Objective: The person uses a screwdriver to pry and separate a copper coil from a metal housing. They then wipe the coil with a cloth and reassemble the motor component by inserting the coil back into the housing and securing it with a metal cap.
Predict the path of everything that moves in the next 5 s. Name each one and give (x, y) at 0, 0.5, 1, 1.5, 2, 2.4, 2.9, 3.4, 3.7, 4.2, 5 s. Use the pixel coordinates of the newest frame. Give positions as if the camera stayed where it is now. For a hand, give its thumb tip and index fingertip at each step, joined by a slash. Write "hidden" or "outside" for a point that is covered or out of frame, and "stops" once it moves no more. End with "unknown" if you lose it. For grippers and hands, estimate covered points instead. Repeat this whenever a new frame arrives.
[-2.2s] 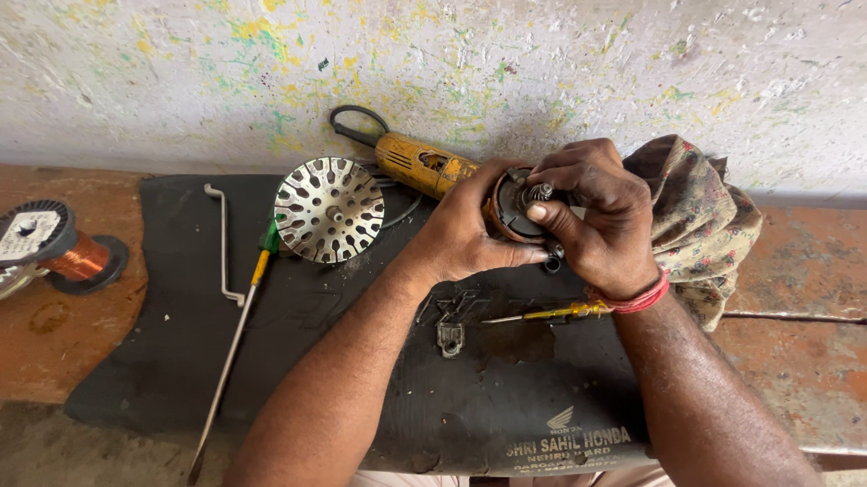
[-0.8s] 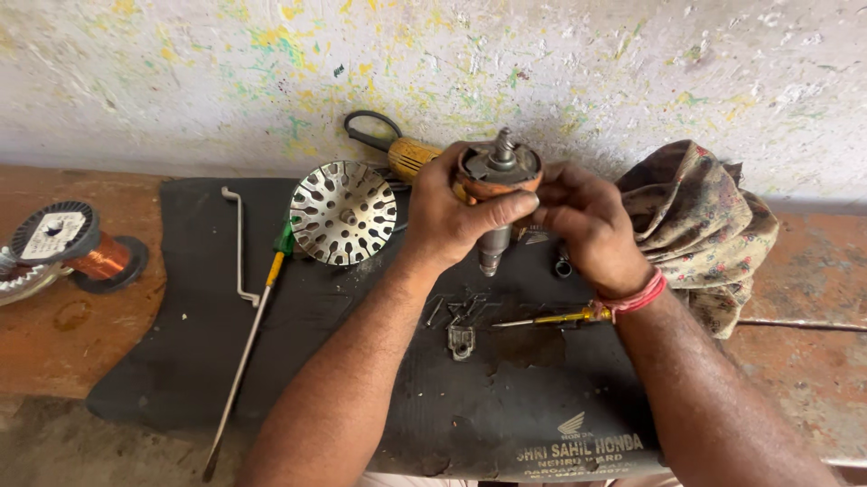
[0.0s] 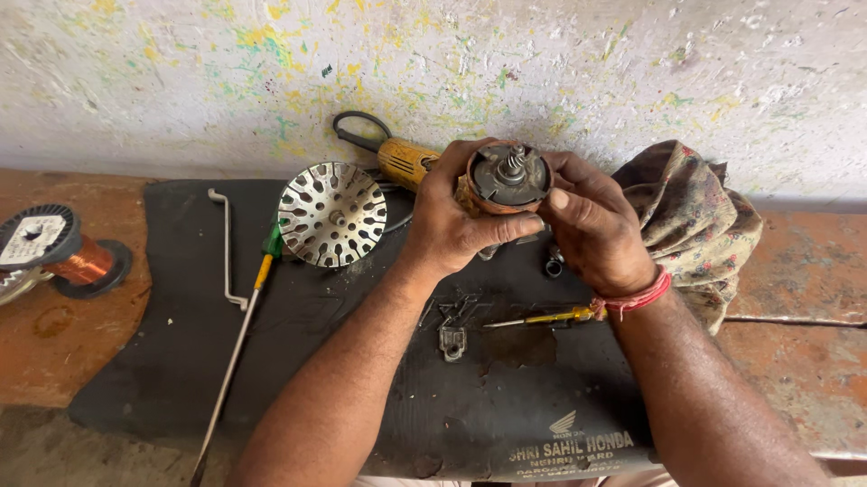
metal motor armature with pinion gear: (504, 192) (515, 191) (517, 196) (524, 202) (514, 193) (491, 190) (492, 193) (493, 192) (490, 191) (495, 195) (497, 190)
round copper-colored housing ring: (505, 185) (517, 189) (514, 194) (522, 200) (513, 190) (493, 172) (496, 172) (496, 171) (492, 171) (497, 173) (499, 173)
left hand: (534, 230)/(508, 149) (550, 234)/(519, 150) (544, 242)/(517, 150) (548, 245)/(523, 157) (542, 231)/(511, 149) (520, 204)/(503, 154) (519, 203)/(500, 155) (519, 203)/(502, 157) (517, 198)/(501, 159) (523, 204)/(507, 161) (526, 203)/(506, 165)
right hand: (563, 191)/(524, 162) (564, 201)/(531, 160) (578, 176)/(539, 161) (560, 175)/(546, 170) (541, 201)/(527, 157) (515, 238)/(495, 180) (499, 251)/(506, 161) (494, 241)/(514, 158) (506, 228)/(506, 153) (500, 238)/(510, 147) (483, 242)/(483, 212)

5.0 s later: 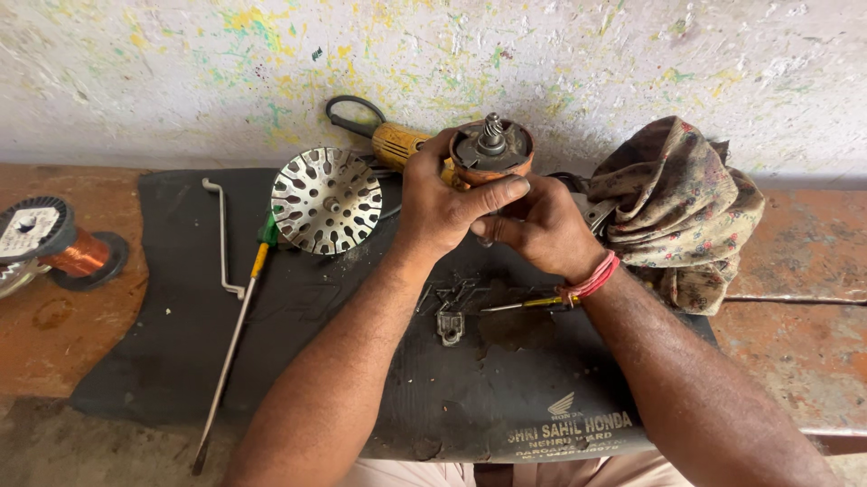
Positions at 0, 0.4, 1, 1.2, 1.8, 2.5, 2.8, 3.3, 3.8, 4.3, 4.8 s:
metal motor armature with pinion gear: (489, 174) (491, 172) (496, 144) (487, 151) (367, 133) (357, 269) (336, 268) stops
round copper-colored housing ring: (492, 157) (494, 155) (502, 170) (500, 177) (529, 179) (553, 160) (499, 192) (487, 198) (476, 221) (475, 225) (471, 226)
left hand: (518, 187)/(498, 148) (519, 188)/(497, 145) (490, 170)/(463, 100) (503, 170)/(490, 120) (328, 108)/(349, 77) (408, 262)/(385, 222) (396, 239)/(371, 176) (497, 239)/(477, 163) (452, 260)/(489, 193) (468, 261)/(483, 195) (466, 261)/(483, 197)
right hand: (477, 228)/(477, 198) (478, 228)/(474, 189) (490, 203)/(493, 156) (485, 218)/(496, 146) (506, 220)/(524, 140) (554, 209)/(548, 118) (508, 228)/(493, 150) (516, 224)/(500, 159) (519, 302)/(510, 288) (569, 208)/(566, 203) (625, 285)/(626, 266)

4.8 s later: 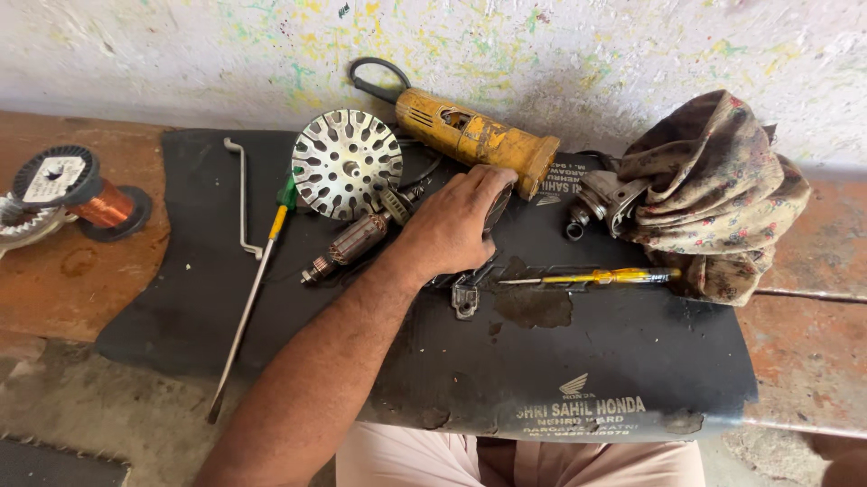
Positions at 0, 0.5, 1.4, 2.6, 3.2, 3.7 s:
round copper-colored housing ring: (496, 203) (498, 203) (495, 198) (504, 201) (499, 205) (456, 136)
yellow screwdriver with black band: (591, 277) (587, 274) (532, 242) (594, 258) (723, 147) (575, 298)
left hand: (488, 239)/(510, 173) (492, 241)/(514, 167) (502, 196)/(504, 165) (505, 199)/(513, 173) (501, 195)/(509, 171) (431, 148)/(430, 103)
right hand: (655, 272)/(657, 252) (585, 285)/(574, 272) (540, 209)/(537, 190) (525, 239)/(527, 232) (629, 181)/(620, 205) (668, 250)/(716, 152)

